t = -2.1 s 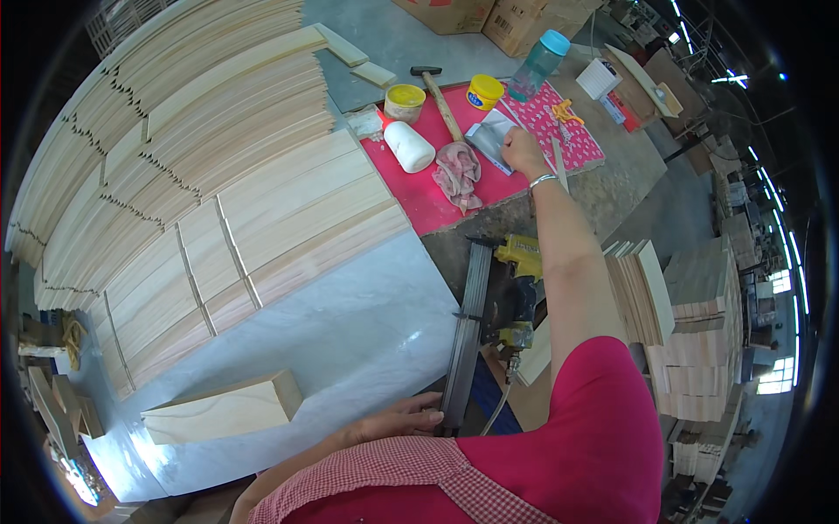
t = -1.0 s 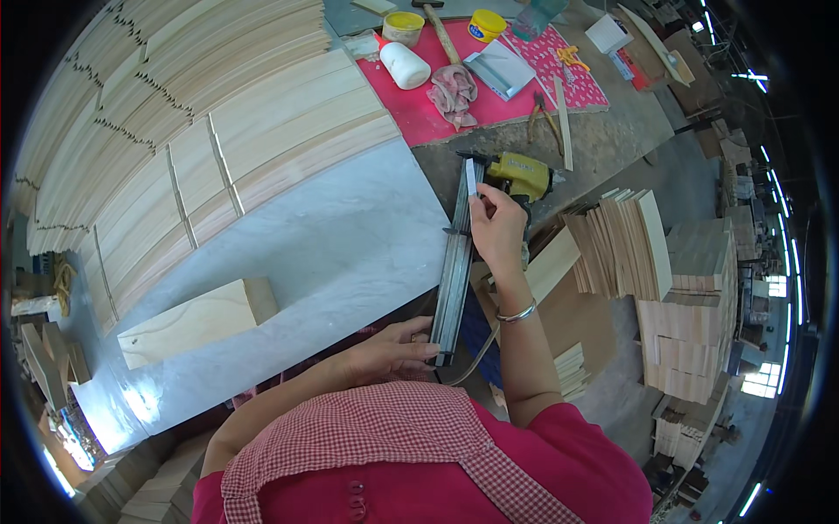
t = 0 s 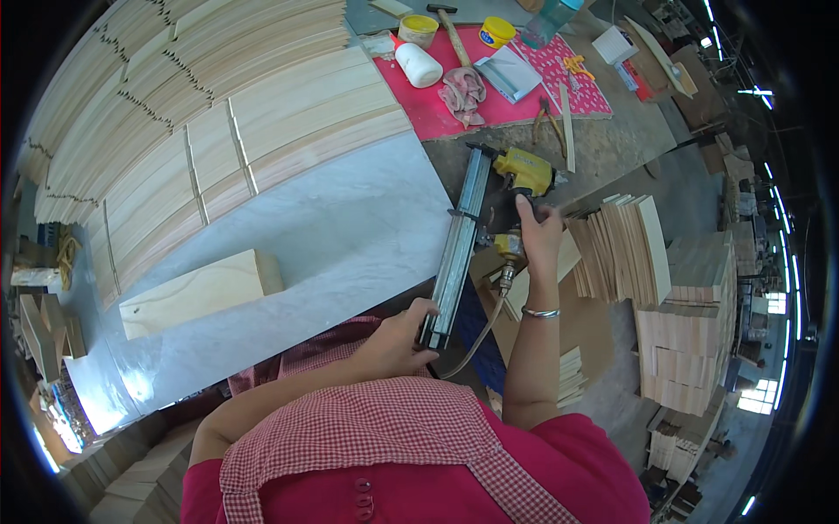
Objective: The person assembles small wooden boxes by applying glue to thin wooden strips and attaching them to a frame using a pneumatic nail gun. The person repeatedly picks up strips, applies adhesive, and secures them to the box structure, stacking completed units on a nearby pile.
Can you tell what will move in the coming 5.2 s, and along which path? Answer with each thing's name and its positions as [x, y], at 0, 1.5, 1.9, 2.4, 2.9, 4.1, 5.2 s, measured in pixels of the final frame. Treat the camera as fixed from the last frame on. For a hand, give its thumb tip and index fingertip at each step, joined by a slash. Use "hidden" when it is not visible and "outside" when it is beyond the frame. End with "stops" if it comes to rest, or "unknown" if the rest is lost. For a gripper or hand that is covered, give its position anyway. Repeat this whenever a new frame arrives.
yellow pneumatic nail gun: [505, 210] [282, 269] [274, 261] [267, 212] [281, 193] [286, 270] [341, 220]
rectangular wooden box frame: [199, 295] [189, 296] [190, 297] [188, 295] [189, 296] [146, 339] [142, 332]
left hand: [434, 354]/[436, 310] [281, 273]/[222, 242] [279, 274]/[222, 243] [279, 272]/[223, 243] [280, 273]/[224, 244] [199, 347]/[130, 296] [217, 318]/[129, 280]
right hand: [522, 203]/[537, 208] [315, 293]/[307, 248] [313, 292]/[303, 240] [300, 244]/[298, 177] [318, 226]/[303, 147] [337, 315]/[308, 291] [371, 270]/[356, 208]

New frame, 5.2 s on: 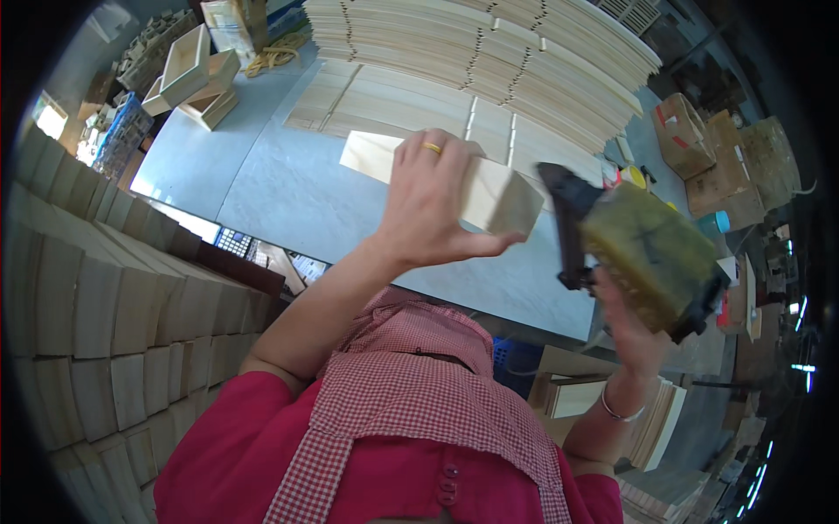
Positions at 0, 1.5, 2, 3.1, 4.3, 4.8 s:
yellow pneumatic nail gun: [629, 255] [639, 303] stops
rectangular wooden box frame: [446, 181] [428, 210] [451, 205] [447, 220] [439, 203] [443, 201]
white glue bottle with red nozzle: [619, 194] [619, 194] [619, 194] [619, 194] [651, 208] [613, 246]
left hand: [507, 236]/[482, 149] [335, 152]/[345, 163] [356, 138]/[367, 178] [359, 211]/[358, 206] [435, 233]/[445, 214] [519, 249]/[507, 244]
right hand: [601, 289]/[623, 256] [511, 271]/[530, 229] [550, 223]/[548, 218] [530, 249]/[531, 241] [663, 212]/[664, 214] [630, 252]/[630, 244]

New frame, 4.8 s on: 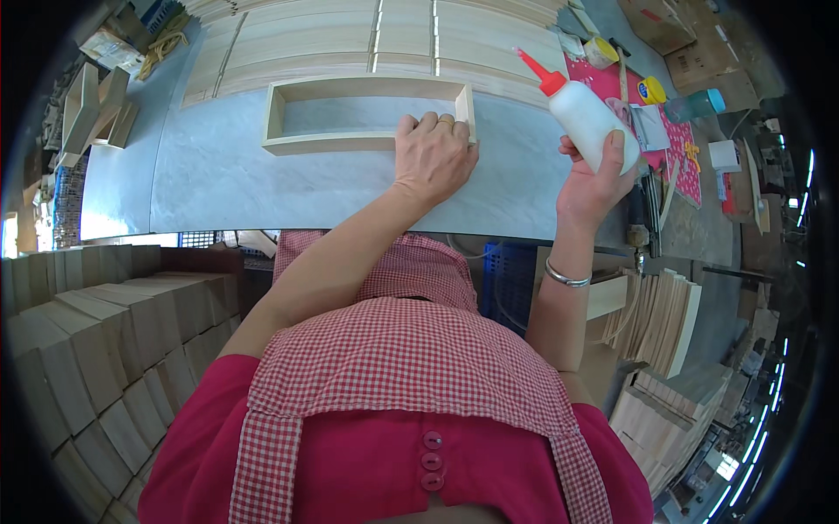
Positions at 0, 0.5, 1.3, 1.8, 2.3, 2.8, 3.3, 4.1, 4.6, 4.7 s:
white glue bottle with red nozzle: [590, 124] [430, 95] [324, 113] [328, 75] [388, 72] [485, 87] [540, 110] [458, 143] [342, 129] [364, 129]
left hand: [473, 146]/[455, 144] [467, 178]/[454, 139] [423, 210]/[412, 172] [425, 209]/[411, 165] [419, 210]/[409, 164] unknown
right hand: [616, 131]/[614, 122] [446, 94]/[479, 56] [329, 130]/[344, 81] [326, 86]/[348, 47] [382, 76]/[416, 46] [479, 90]/[515, 69] [536, 111]/[568, 96] [461, 147]/[494, 118] [332, 133]/[364, 95] [357, 133]/[391, 95]

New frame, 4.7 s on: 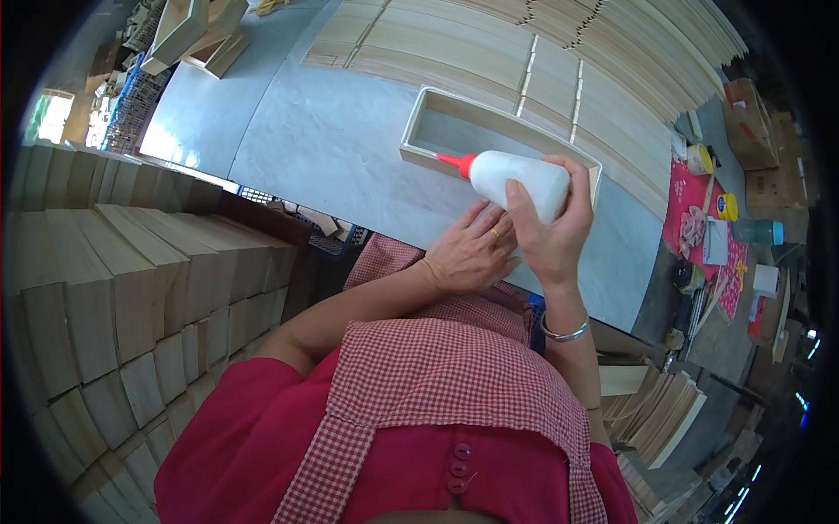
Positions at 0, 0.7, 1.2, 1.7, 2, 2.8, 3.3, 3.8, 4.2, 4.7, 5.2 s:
white glue bottle with red nozzle: [516, 183] [621, 254] [644, 265] [695, 194] [685, 194] stops
thin wooden panel: [620, 380] [620, 380] [620, 380] [620, 380] [620, 380] [625, 385] [723, 420] [504, 143] [496, 141] [495, 145] [518, 156]
left hand: [512, 263]/[518, 232] [507, 259]/[514, 230] [503, 259]/[511, 230] [495, 262]/[510, 238] [491, 258]/[505, 234] [484, 246]/[503, 227] [466, 230]/[474, 210] [403, 160]/[393, 138] [400, 151]/[393, 135] [398, 153]/[391, 142] [393, 161]/[389, 139]
right hand: [511, 185]/[549, 161] [619, 255]/[649, 243] [642, 265]/[666, 259] [685, 194]/[708, 207] [706, 239]/[702, 243] [602, 364]/[600, 392] [679, 396]/[697, 416] [571, 211]/[575, 135] [555, 199]/[554, 130] [543, 200]/[541, 135] [597, 231]/[606, 220]

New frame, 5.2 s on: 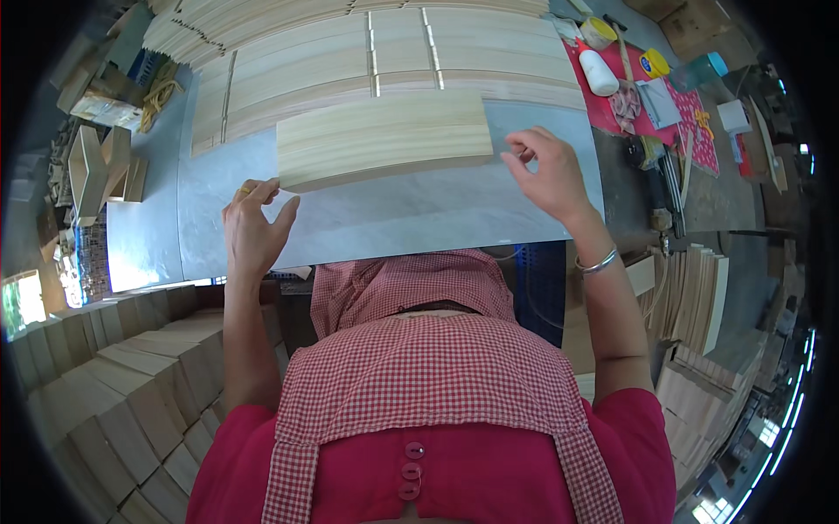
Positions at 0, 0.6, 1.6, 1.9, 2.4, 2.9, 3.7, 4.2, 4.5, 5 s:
yellow pneumatic nail gun: [659, 177] [659, 177] [659, 177] [659, 177] [652, 159] [602, 180] [584, 163] [578, 177] [562, 179] [564, 182]
rectangular wooden box frame: [387, 168] [387, 168] [387, 168] [387, 168] [387, 168] [387, 168] [387, 168] [429, 171] [434, 171] [438, 170]
thin wooden panel: [385, 135] [383, 132] [397, 151] [397, 155] [401, 152] [406, 150] [406, 151] [435, 159] [440, 159] [446, 159]
left hand: [290, 200]/[279, 184] [284, 190]/[279, 189] [468, 176]/[455, 141] [468, 172]/[452, 142] [477, 165]/[457, 140] [483, 164]/[463, 139] [484, 168]/[467, 134] [387, 203]/[367, 167] [397, 202]/[379, 157] [395, 202]/[378, 159]
right hand: [507, 157]/[511, 141] [492, 156]/[496, 155] [513, 170]/[521, 177] [551, 165]/[558, 141] [653, 183]/[668, 166] [594, 201]/[610, 213] [574, 189]/[593, 187] [572, 210]/[581, 186] [553, 204]/[574, 202] [551, 204]/[572, 215]

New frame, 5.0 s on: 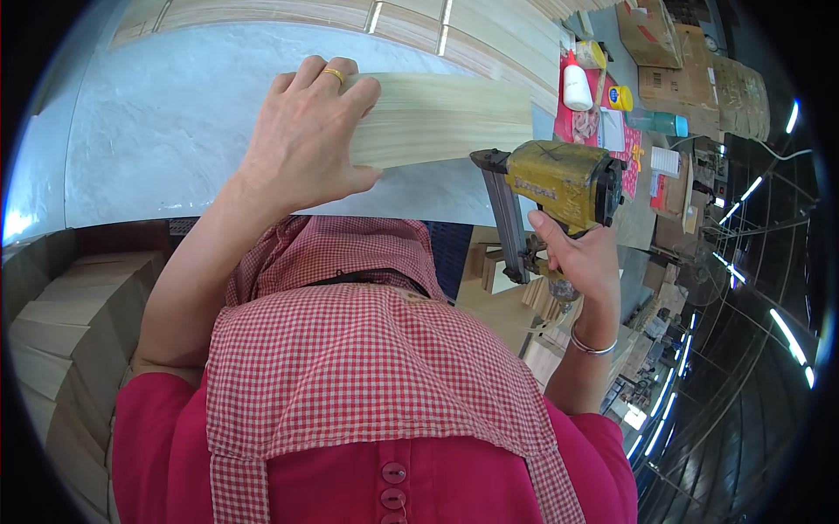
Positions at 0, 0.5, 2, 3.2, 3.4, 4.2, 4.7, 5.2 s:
yellow pneumatic nail gun: [551, 193] [541, 204] [496, 180] [463, 195] [466, 190] [483, 143] [483, 136] [540, 182]
rectangular wooden box frame: [419, 132] [420, 128] [230, 124] [265, 113] [263, 114] [273, 112] stops
thin wooden panel: [419, 119] [418, 115] [224, 111] [269, 89] [266, 90] [274, 91] stops
left hand: [359, 155]/[359, 99] [335, 160]/[338, 108] [313, 257]/[278, 203] [139, 87]/[122, 86] [137, 93]/[121, 92] [145, 95]/[126, 92] [156, 94]/[140, 83] [285, 155]/[346, 48]
right hand: [533, 209]/[540, 220] [513, 220]/[521, 233] [480, 213]/[498, 185] [447, 219]/[450, 193] [448, 218]/[452, 193] [474, 176]/[477, 142] [475, 177]/[475, 144] [505, 214]/[519, 193]

